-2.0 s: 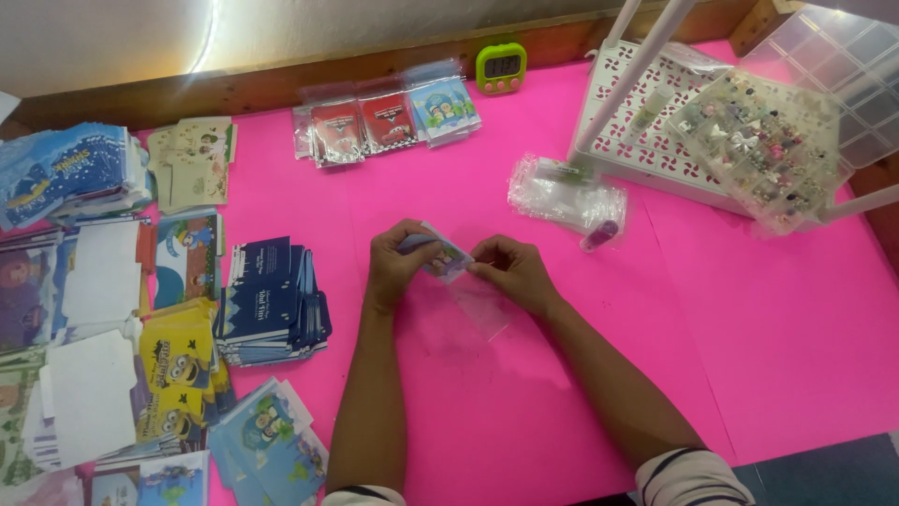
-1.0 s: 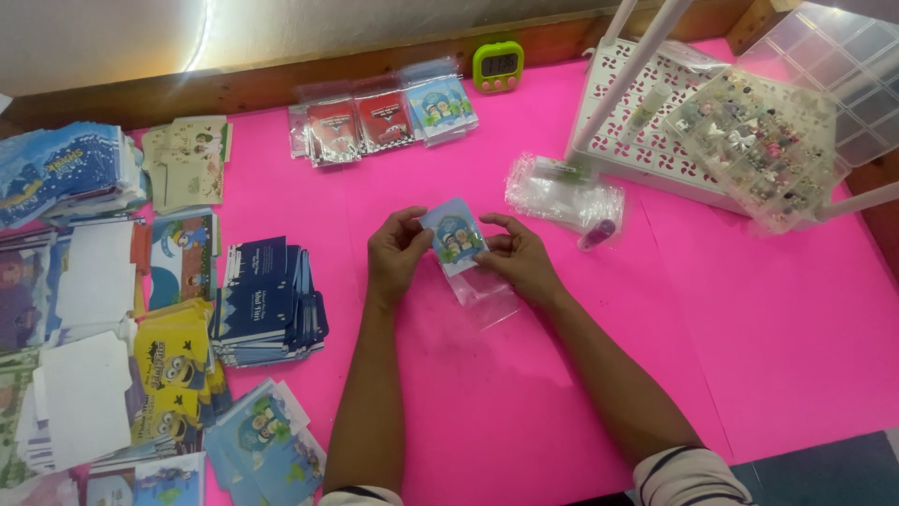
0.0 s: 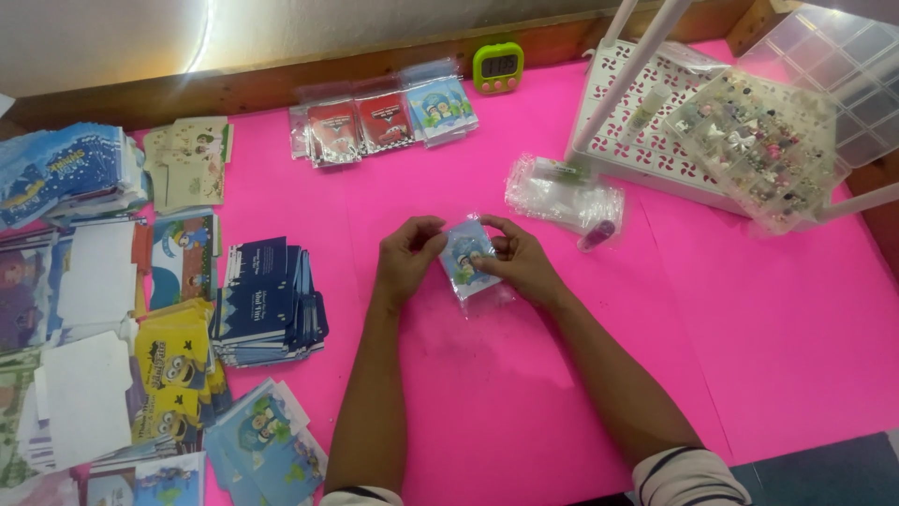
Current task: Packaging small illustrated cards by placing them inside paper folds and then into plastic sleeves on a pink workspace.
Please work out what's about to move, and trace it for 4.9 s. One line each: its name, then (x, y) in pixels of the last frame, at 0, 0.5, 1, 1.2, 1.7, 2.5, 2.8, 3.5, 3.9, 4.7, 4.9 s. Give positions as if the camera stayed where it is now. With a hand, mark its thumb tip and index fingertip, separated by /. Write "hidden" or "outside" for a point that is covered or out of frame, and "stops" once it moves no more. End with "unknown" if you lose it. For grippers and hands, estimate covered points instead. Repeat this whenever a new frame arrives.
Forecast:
light blue illustrated paper envelope: (469, 259) (476, 262) (466, 245) (465, 247) (467, 256) (468, 262) (469, 259) (471, 260) (446, 241) (438, 102) (439, 105)
clear plastic sleeve: (476, 273) (477, 266) (468, 251) (468, 251) (464, 252) (463, 255) (465, 252) (466, 252) (443, 235) (438, 96) (439, 99)
left hand: (443, 238)/(443, 225) (452, 244)/(450, 234) (444, 234)/(440, 220) (443, 234)/(438, 221) (444, 237)/(439, 231) (448, 248)/(446, 234) (447, 246)/(447, 230) (448, 245)/(449, 230) (407, 221)/(377, 191) (389, 216)/(359, 190) (390, 214)/(361, 189)
right hand: (469, 268)/(473, 219) (473, 260)/(478, 218) (473, 263)/(470, 228) (473, 258)/(466, 230) (471, 257)/(464, 232) (470, 266)/(461, 248) (471, 261)/(463, 240) (473, 259)/(467, 235) (482, 256)/(466, 241) (439, 139)/(454, 109) (451, 134)/(456, 114)

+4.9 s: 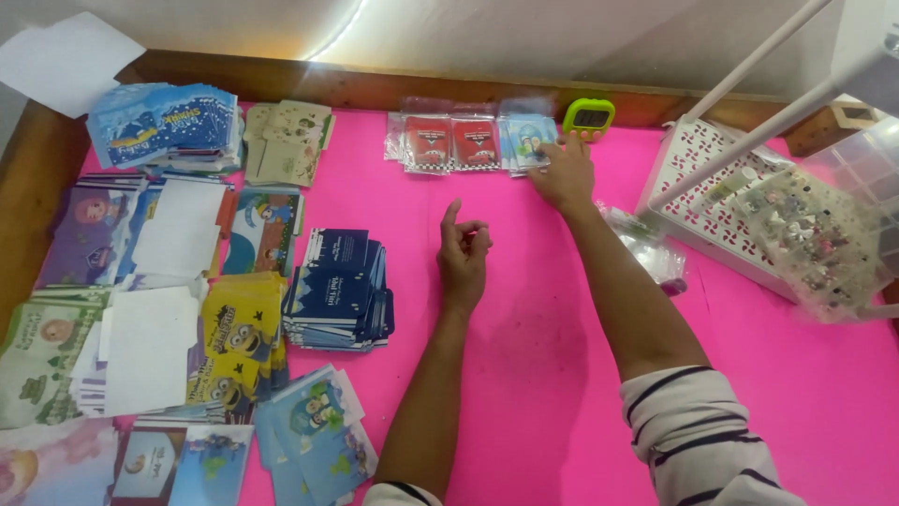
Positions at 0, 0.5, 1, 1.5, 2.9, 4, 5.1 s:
light blue illustrated paper envelope: (319, 432) (319, 432) (319, 432) (319, 432) (344, 408) (340, 413) (511, 332)
left hand: (482, 233)/(458, 203) (484, 234)/(461, 204) (481, 233)/(460, 204) (487, 235)/(469, 206) (492, 249)/(495, 234) (503, 257)/(512, 243) (505, 258)/(510, 243)
right hand: (531, 170)/(540, 153) (549, 176)/(554, 134) (546, 177)/(561, 142) (513, 271)/(527, 227) (365, 398)/(380, 384) (377, 428)/(363, 417) (514, 322)/(522, 316)

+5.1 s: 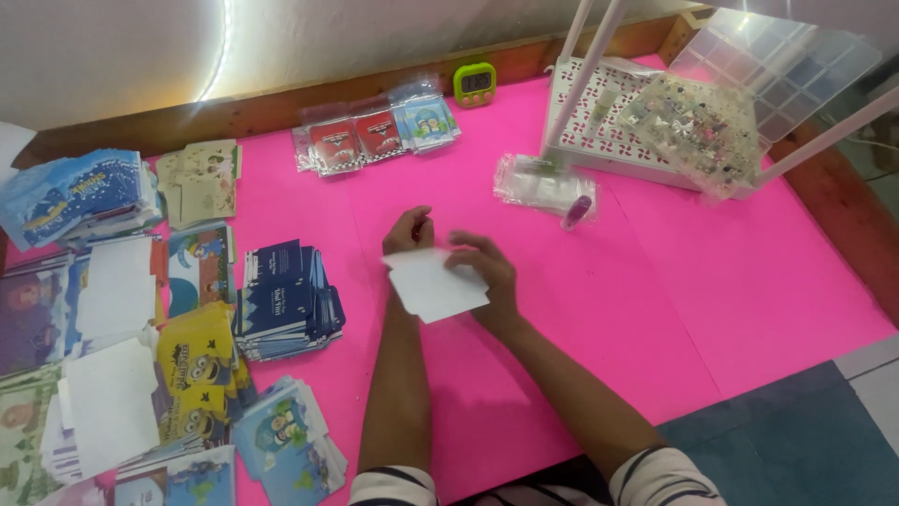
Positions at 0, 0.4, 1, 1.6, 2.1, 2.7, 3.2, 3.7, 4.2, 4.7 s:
light blue illustrated paper envelope: (437, 282) (457, 257) (459, 251) (461, 245) stops
purple glue stick: (576, 212) (576, 212) (576, 212) (579, 216) (532, 217) (512, 236) (477, 262) (467, 272) (485, 253) (457, 253)
left hand: (428, 225)/(428, 210) (434, 228)/(420, 201) (428, 225)/(423, 205) (448, 245)/(449, 221) (477, 261)/(467, 229) (443, 243)/(443, 208) (442, 241)/(452, 216) (443, 241)/(453, 218) (445, 239)/(454, 218) (392, 218)/(389, 196)
right hand: (441, 275)/(445, 267) (494, 258)/(473, 259) (470, 277)/(474, 269) (553, 222)/(604, 196) (523, 224)/(535, 195) (503, 243)/(513, 225) (477, 266)/(477, 240) (465, 278)/(452, 259) (479, 254)/(470, 233) (449, 262)/(465, 238)

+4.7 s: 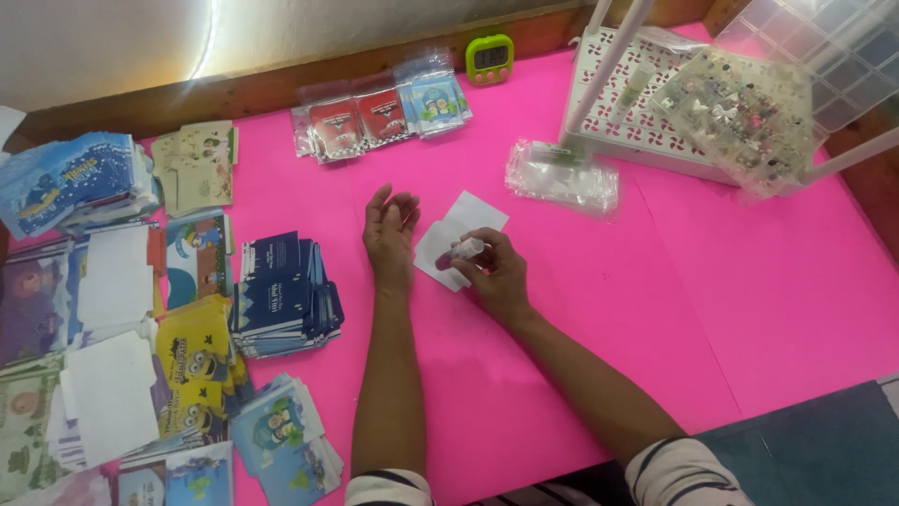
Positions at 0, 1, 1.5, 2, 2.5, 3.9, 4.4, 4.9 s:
purple glue stick: (461, 253) (451, 266) (473, 282) (553, 222) stops
left hand: (393, 211)/(390, 187) (415, 209)/(413, 187) (416, 213)/(416, 190) (457, 225)/(454, 206) (433, 216)/(434, 201) (436, 260)/(422, 206) (456, 270)/(432, 207) (467, 278)/(442, 212)
right hand: (453, 262)/(471, 236) (444, 274)/(439, 252) (473, 290)/(468, 262) (540, 228)/(550, 214) (561, 235)/(575, 225) (461, 267)/(461, 266) (492, 271)/(496, 270) (483, 271)/(491, 267)

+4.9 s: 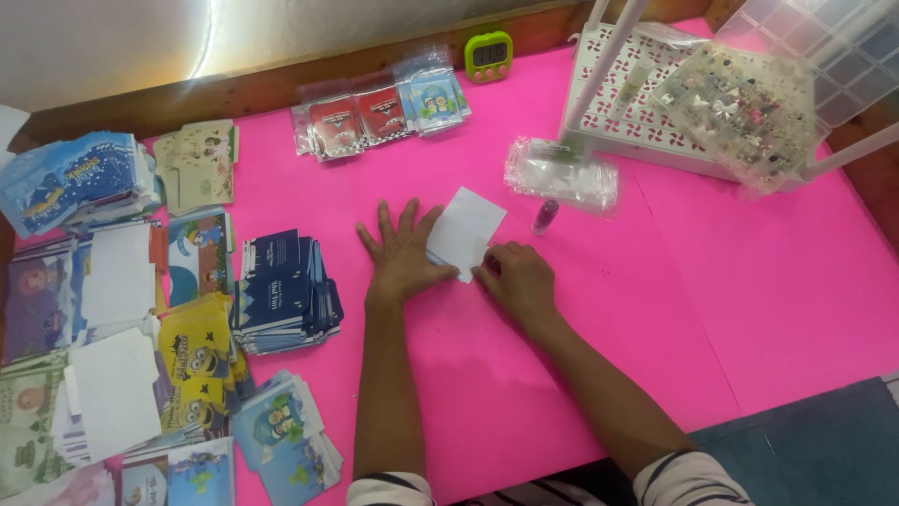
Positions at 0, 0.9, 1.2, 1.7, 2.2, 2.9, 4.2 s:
right hand: (480, 268)/(488, 264) (471, 265)/(479, 245) (469, 261)/(481, 242) (466, 258)/(489, 229) (486, 238)/(493, 221) (482, 241)/(479, 212) (487, 242)/(480, 205)

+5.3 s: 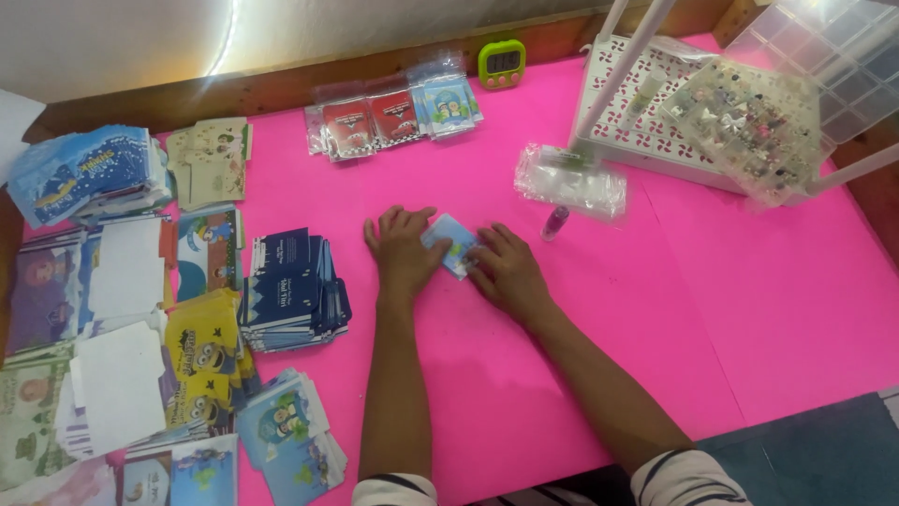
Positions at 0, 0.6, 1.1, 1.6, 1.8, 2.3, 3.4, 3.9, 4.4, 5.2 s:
light blue illustrated paper envelope: (451, 246) (458, 261) (468, 243) (454, 236) (451, 234) (463, 218) stops
purple glue stick: (555, 222) (555, 222) (555, 222) (555, 222) (555, 222) (555, 222) (558, 221) (651, 213) stops
left hand: (448, 243)/(434, 212) (447, 238)/(441, 228) (430, 227)/(417, 199) (436, 224)/(411, 196) (434, 222)/(407, 195) (461, 238)/(432, 191) (450, 228)/(428, 194) stops
right hand: (468, 268)/(470, 253) (478, 261)/(481, 232) (489, 248)/(488, 244) (482, 243)/(495, 218) (476, 251)/(487, 220) (487, 241)/(507, 214) (540, 227)/(580, 200) (632, 214)/(661, 196) (632, 213)/(698, 194) (555, 207)/(559, 204)

